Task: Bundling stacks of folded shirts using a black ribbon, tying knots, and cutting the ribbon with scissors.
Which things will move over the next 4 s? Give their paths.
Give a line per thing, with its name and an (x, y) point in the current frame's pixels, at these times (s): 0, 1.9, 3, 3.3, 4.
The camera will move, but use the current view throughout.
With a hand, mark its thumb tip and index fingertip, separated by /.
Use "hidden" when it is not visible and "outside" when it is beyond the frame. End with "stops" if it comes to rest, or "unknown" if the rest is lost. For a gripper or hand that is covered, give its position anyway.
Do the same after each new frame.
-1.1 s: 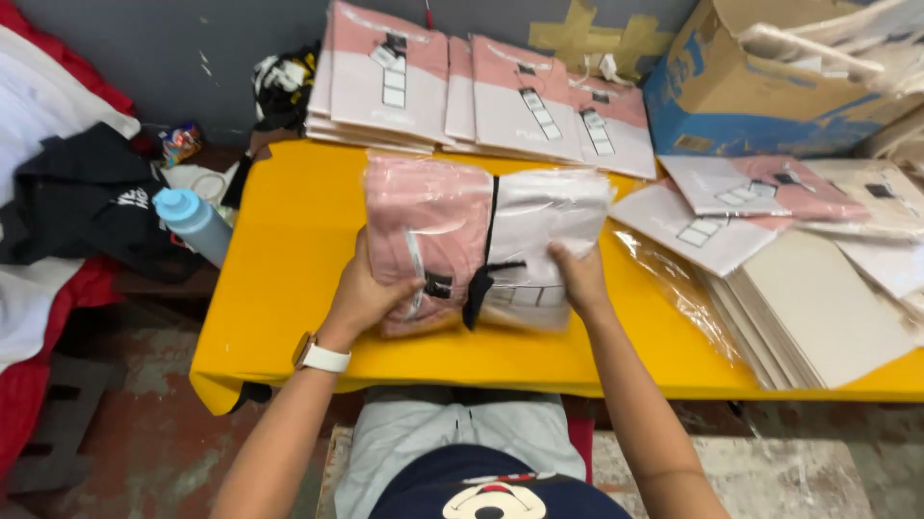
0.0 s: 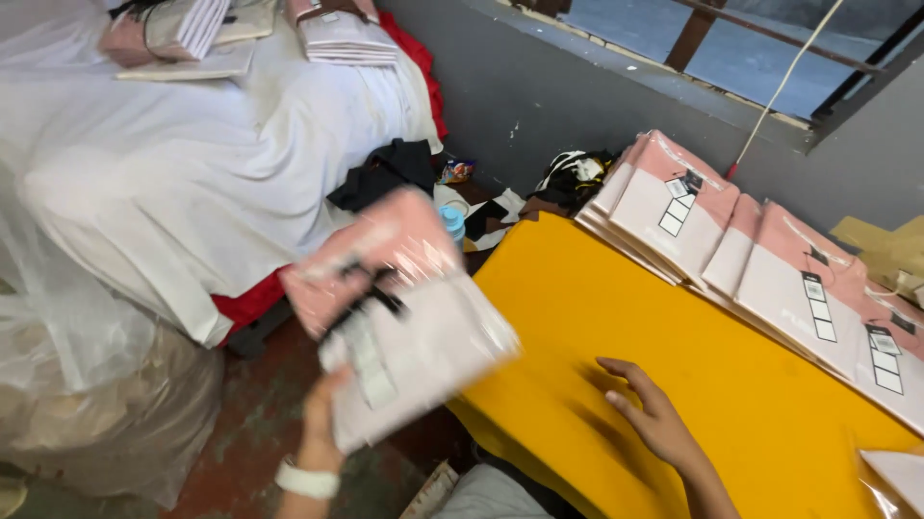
black ribbon: hidden hidden (755, 322) (695, 333) (659, 307)
yellow fabric scrap: hidden hidden (863, 506) (762, 449) (719, 425)
right hand: (610, 395)/(598, 366) (649, 368)/(649, 366) (875, 489)/(885, 478) (789, 455)/(816, 415) (742, 430)/(749, 407)

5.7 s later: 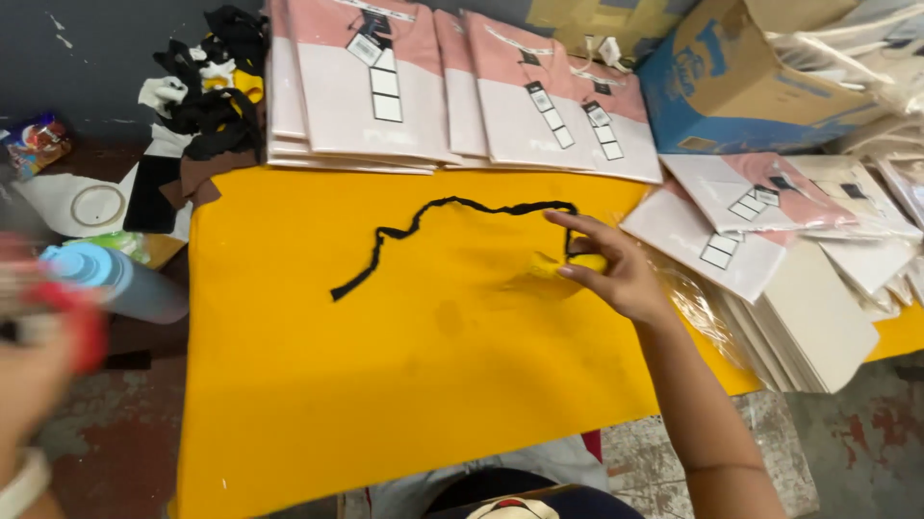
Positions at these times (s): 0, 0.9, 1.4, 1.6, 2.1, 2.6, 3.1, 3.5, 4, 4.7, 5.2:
black ribbon: (456, 200) (439, 276) (435, 277) (437, 276) (436, 275) (437, 276) (436, 277) (438, 277) (444, 288) (489, 326) (493, 306)
yellow fabric scrap: (560, 268) (639, 395) (639, 413) (626, 422) (607, 421) (609, 432) (589, 459) (571, 453) (637, 356) (736, 377) hidden
red-handled scissors: hidden (550, 395) (540, 421) (532, 426) (533, 436) (532, 449) (529, 455) (512, 444) (322, 398) (77, 357) (107, 315)
right hand: (558, 267)/(557, 209) (630, 385)/(609, 355) (615, 412)/(593, 399) (615, 417)/(584, 404) (613, 417)/(567, 407) (604, 424)/(563, 415) (587, 439)/(552, 414) (567, 445)/(535, 404) (652, 377)/(620, 334) (708, 377)/(709, 369) (601, 379)/(612, 381)

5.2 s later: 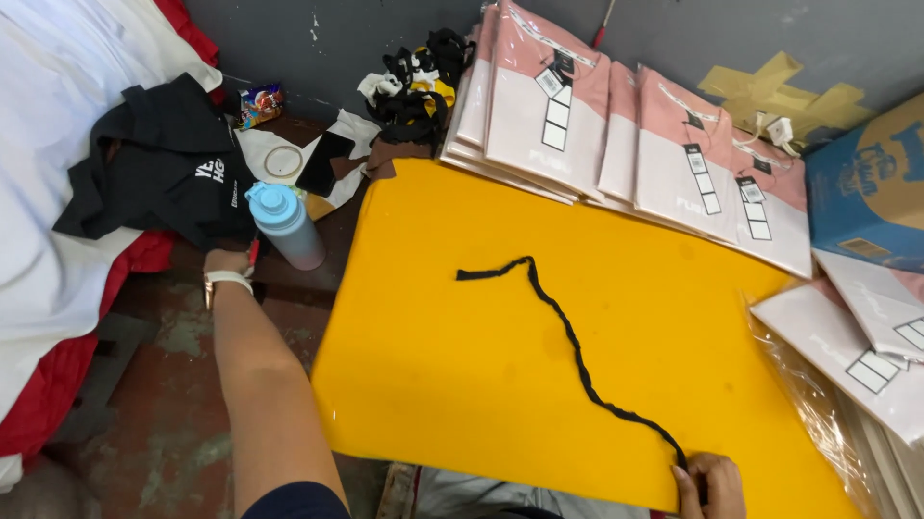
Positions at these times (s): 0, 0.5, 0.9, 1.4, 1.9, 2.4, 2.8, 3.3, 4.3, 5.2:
black ribbon: (576, 353) (577, 365) (621, 359) (642, 414) (639, 438) stops
bagged pink and white shirt: (881, 306) (881, 306) (881, 306) (881, 306) (915, 321) (611, 369) (604, 390) (584, 376) (531, 449) hidden
bagged pink and white shirt: (852, 363) (852, 363) (852, 363) (852, 363) (852, 363) (852, 363) (852, 363) (852, 363) (681, 417) (633, 411)
left hand: (258, 247)/(243, 263) (214, 155)/(215, 153) (473, 295)/(465, 293) (457, 363)/(445, 348) (589, 404)/(589, 383) (604, 435)/(598, 393) (595, 457)/(573, 405) (616, 438)/(605, 384) (557, 391)/(557, 343) (587, 410)/(569, 346)
right hand: (676, 467)/(688, 475) (703, 451)/(710, 456) (772, 428)/(766, 417) (799, 434)/(798, 430) (922, 354)/(886, 326) (748, 482)/(723, 487) (731, 474)/(708, 459) (630, 435)/(622, 387) (761, 493)/(730, 483) (666, 467)/(667, 417)

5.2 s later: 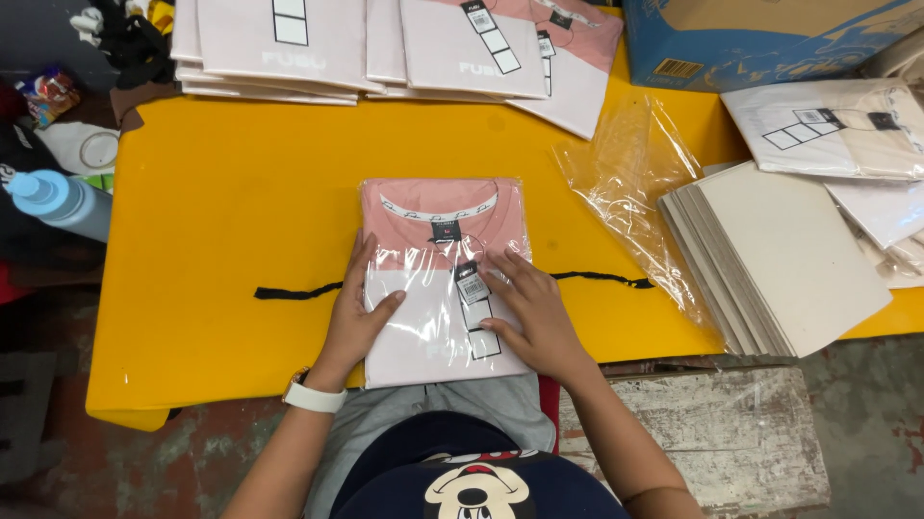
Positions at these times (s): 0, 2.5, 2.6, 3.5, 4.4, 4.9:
bagged pink and white shirt: (445, 281) (543, 175) (543, 175) hidden hidden hidden
bagged pink and white shirt: hidden outside outside (449, 254) (440, 213) (440, 213)
right hand: (478, 322)/(474, 277) outside outside (558, 324)/(520, 307) (677, 210)/(692, 193) outside

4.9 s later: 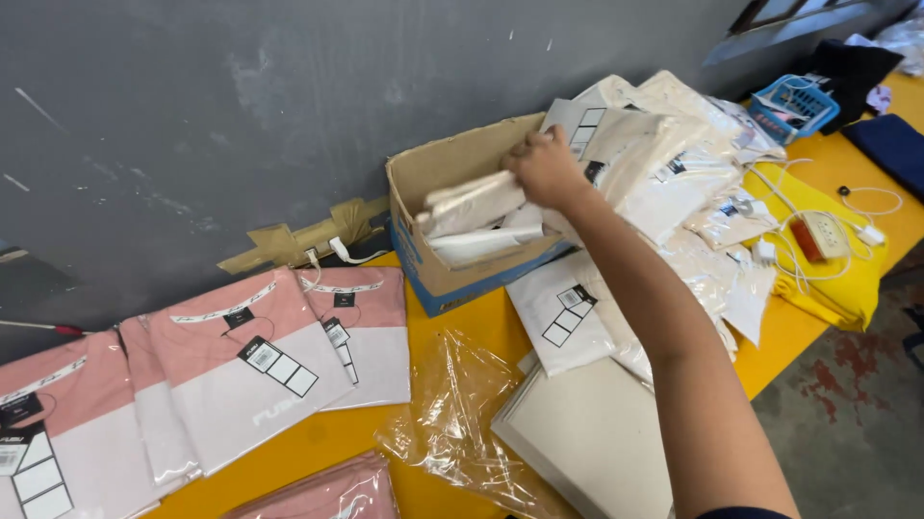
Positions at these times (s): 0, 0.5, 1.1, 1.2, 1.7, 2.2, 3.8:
bunch of bagged cream shirts: (476, 199) (473, 147) (501, 191) stops
bagged cream and white shirt: (614, 144) (614, 144) (608, 162) (612, 154) (574, 134) (562, 142) (582, 161)
bagged pink and white shirt: hidden (727, 113) (727, 113) (727, 113) (727, 113) (727, 113) (474, 402)
right hand: (518, 181)/(512, 170) (530, 105)/(531, 97) (665, 159)/(629, 131) (649, 124)/(639, 90) (607, 162)/(605, 157) (735, 148)/(765, 130) (544, 479)/(539, 466)

